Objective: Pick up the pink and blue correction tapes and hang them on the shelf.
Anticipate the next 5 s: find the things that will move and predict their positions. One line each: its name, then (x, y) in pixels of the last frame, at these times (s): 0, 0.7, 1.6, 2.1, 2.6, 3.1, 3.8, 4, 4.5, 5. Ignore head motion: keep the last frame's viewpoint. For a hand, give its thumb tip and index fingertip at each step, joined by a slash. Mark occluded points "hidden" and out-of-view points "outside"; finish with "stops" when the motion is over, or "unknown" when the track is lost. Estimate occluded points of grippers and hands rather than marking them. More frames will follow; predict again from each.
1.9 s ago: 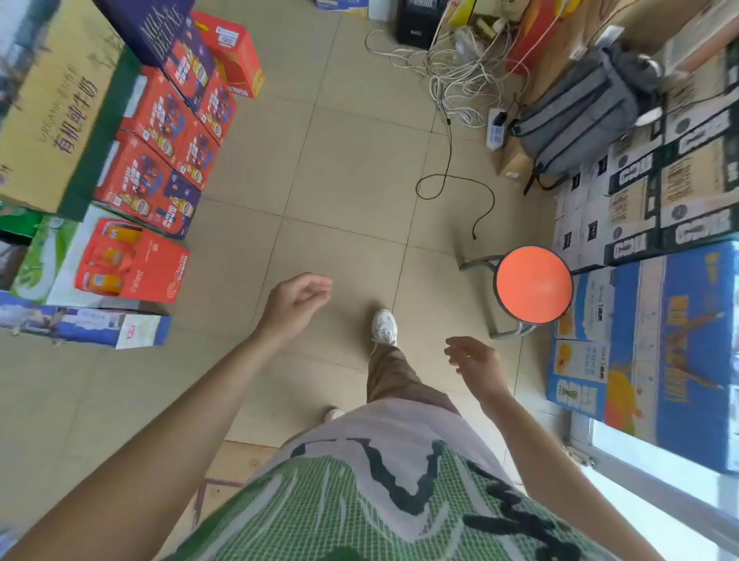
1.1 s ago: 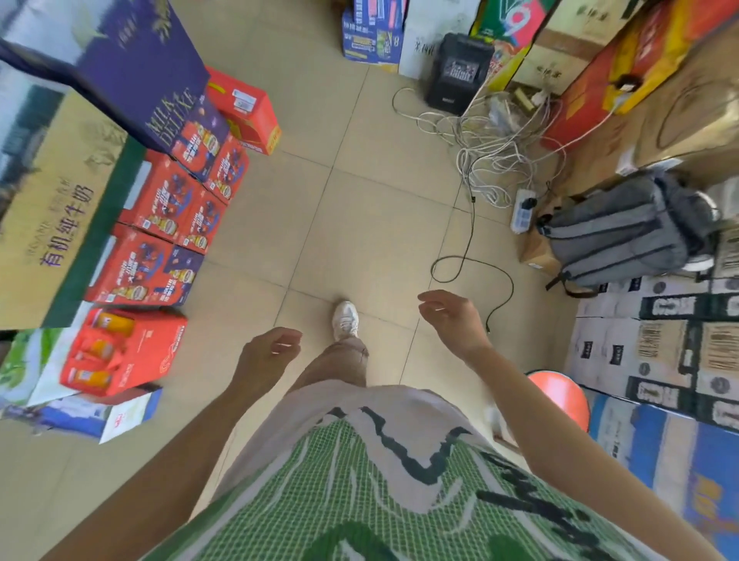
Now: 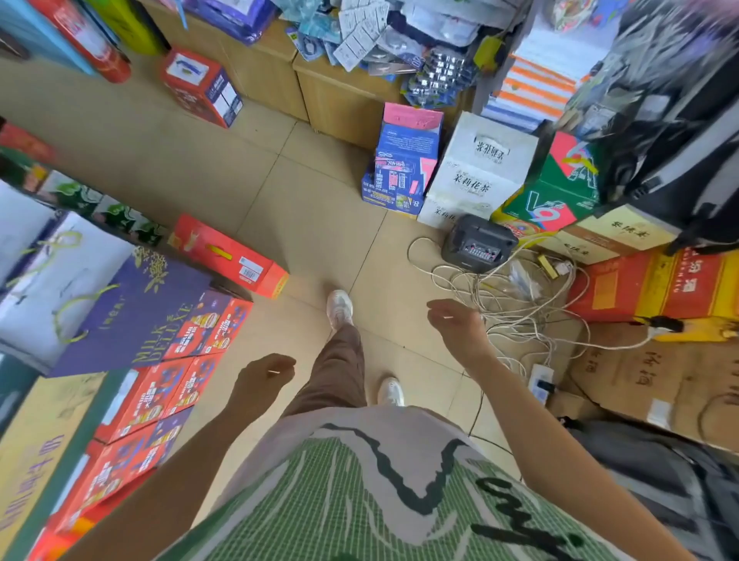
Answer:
blue-green single correction tape pack: (354, 46) (354, 46) (354, 46) (354, 46) (354, 46) (362, 33) (353, 27) (360, 31) (376, 54) (380, 11)
pink single correction tape pack: hidden (363, 17) (363, 17) (363, 17) (363, 17) (363, 17) (363, 17) (363, 17) (365, 33) outside
left hand: (295, 373)/(297, 367) (275, 95)/(280, 98) outside outside (353, 57)/(369, 27) (346, 36)/(366, 9) (357, 16)/(357, 14) (354, 14)/(358, 15) (346, 38)/(358, 26) outside
right hand: (432, 318)/(427, 309) (402, 179)/(395, 164) outside (355, 23)/(359, 31) (399, 44)/(398, 52) (399, 53)/(400, 59) (344, 32)/(357, 29) (361, 45)/(360, 39) (376, 60)/(376, 57) (381, 16)/(380, 18)

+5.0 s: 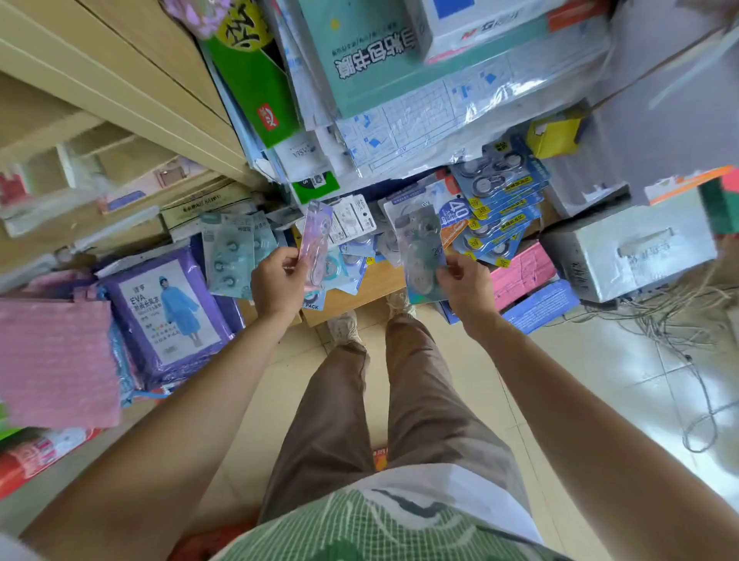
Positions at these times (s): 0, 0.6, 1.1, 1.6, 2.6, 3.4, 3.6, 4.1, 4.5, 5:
blue-green single correction tape pack: (421, 254) (443, 188) hidden hidden hidden hidden hidden hidden hidden hidden
pink single correction tape pack: (315, 245) (123, 229) hidden hidden hidden hidden hidden hidden hidden hidden
left hand: (303, 257)/(301, 259) (48, 300)/(87, 293) unknown
right hand: (441, 270)/(437, 269) (498, 256)/(480, 279) unknown

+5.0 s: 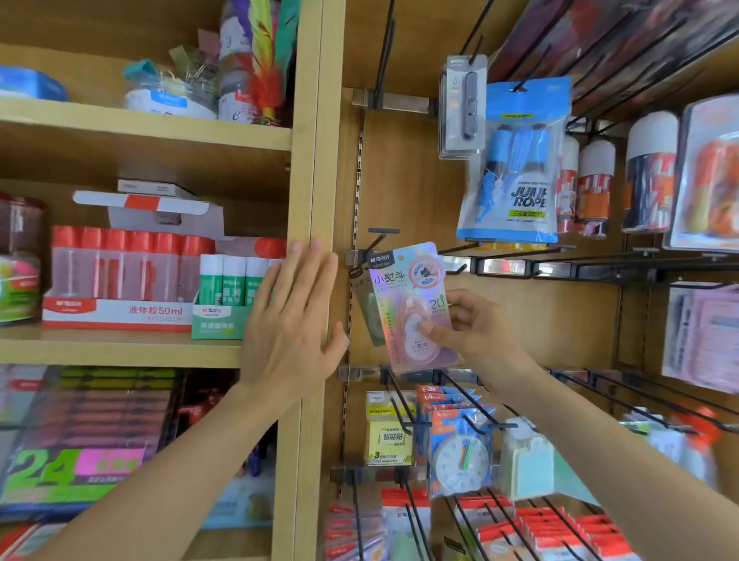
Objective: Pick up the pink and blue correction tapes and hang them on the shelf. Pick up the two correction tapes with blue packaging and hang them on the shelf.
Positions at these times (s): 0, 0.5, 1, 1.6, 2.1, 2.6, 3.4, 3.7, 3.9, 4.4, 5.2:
pink single correction tape pack: (413, 308) (387, 306) (382, 308) (366, 311) stops
left hand: (334, 318)/(323, 252) (329, 316)/(320, 258) (329, 316)/(320, 263) (330, 316)/(321, 263) (333, 316)/(320, 265) (364, 481)/(368, 446) outside outside outside outside outside
right hand: (422, 327)/(428, 306) (396, 324)/(404, 306) (389, 310)/(401, 294) (380, 310)/(403, 286) (393, 342)/(396, 317) (448, 442)/(446, 425) outside outside outside outside outside

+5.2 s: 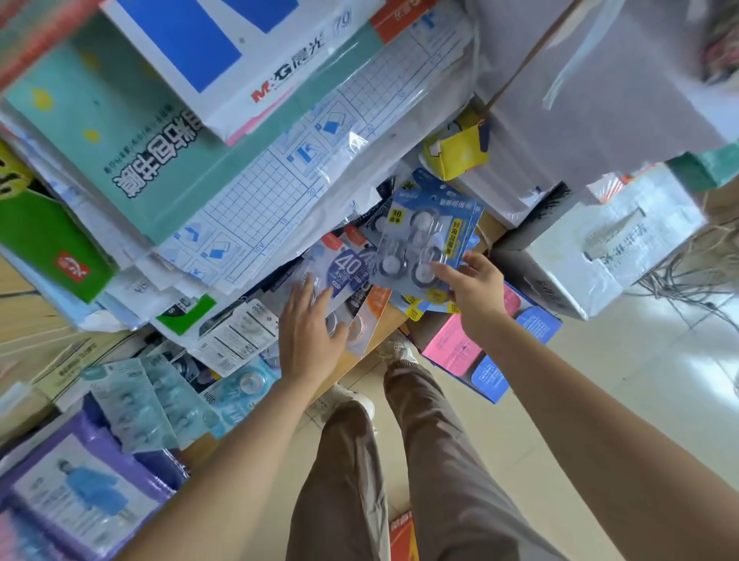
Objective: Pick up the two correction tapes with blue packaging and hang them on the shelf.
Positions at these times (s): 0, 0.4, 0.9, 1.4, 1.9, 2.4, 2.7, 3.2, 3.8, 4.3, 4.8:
blue correction tape value pack: (423, 241) (417, 322) (314, 384) hidden hidden hidden hidden hidden hidden hidden hidden
blue correction tape value pack: hidden hidden (415, 347) (294, 415) hidden hidden hidden hidden hidden hidden hidden
left hand: (343, 320)/(329, 287) (414, 350)/(378, 310) (322, 429)/(300, 404) unknown
right hand: (430, 266)/(449, 263) (446, 348)/(442, 327) (435, 375)/(432, 362) outside/(520, 557) unknown

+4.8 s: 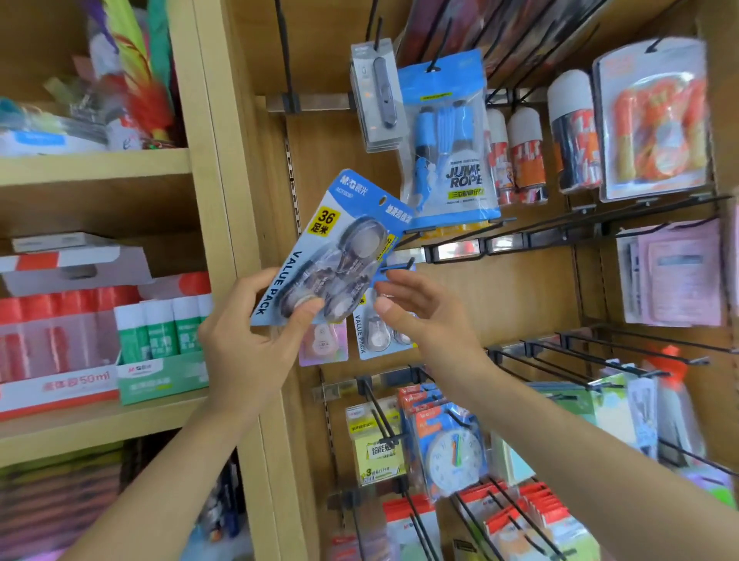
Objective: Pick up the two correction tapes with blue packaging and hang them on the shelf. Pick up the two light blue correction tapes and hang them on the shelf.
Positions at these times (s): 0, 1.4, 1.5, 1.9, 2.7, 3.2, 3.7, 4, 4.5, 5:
blue correction tape value pack: (335, 252) (403, 321) (401, 318) (391, 311) (383, 328) stops
left hand: (313, 296)/(282, 274) (270, 322)/(241, 255) (271, 324)/(238, 255) (272, 322)/(242, 255) (330, 473)/(329, 438) outside unknown
right hand: (373, 305)/(385, 279) (425, 316)/(432, 312) (419, 311)/(427, 309) (407, 302)/(417, 304) (441, 451)/(428, 420) outside outside outside outside outside

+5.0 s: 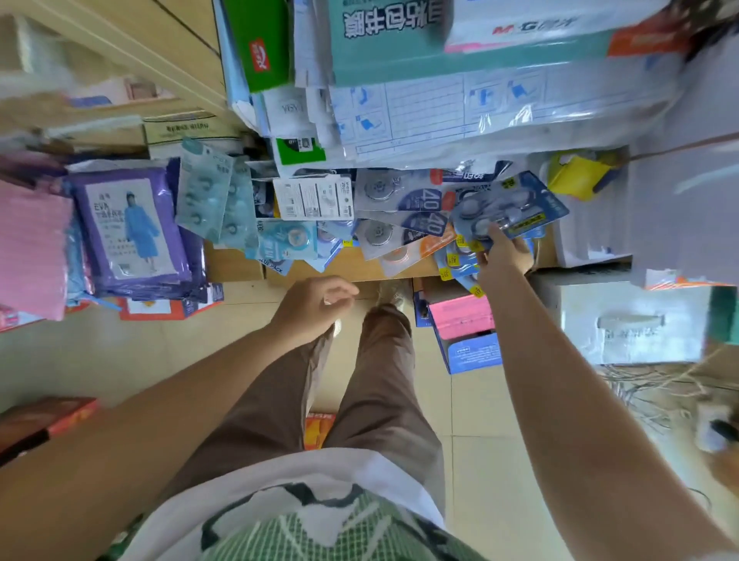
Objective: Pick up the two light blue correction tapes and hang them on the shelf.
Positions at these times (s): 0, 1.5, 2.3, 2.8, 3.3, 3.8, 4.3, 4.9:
blue correction tape value pack: (508, 211) (329, 259) (54, 144) hidden hidden hidden hidden hidden
blue correction tape value pack: hidden (494, 202) (370, 205) hidden hidden hidden hidden hidden
left hand: (351, 304)/(356, 298) (322, 281)/(310, 277) (14, 225)/(30, 162) unknown
right hand: (489, 226)/(497, 238) (499, 226)/(504, 231) (446, 205)/(443, 243) unknown

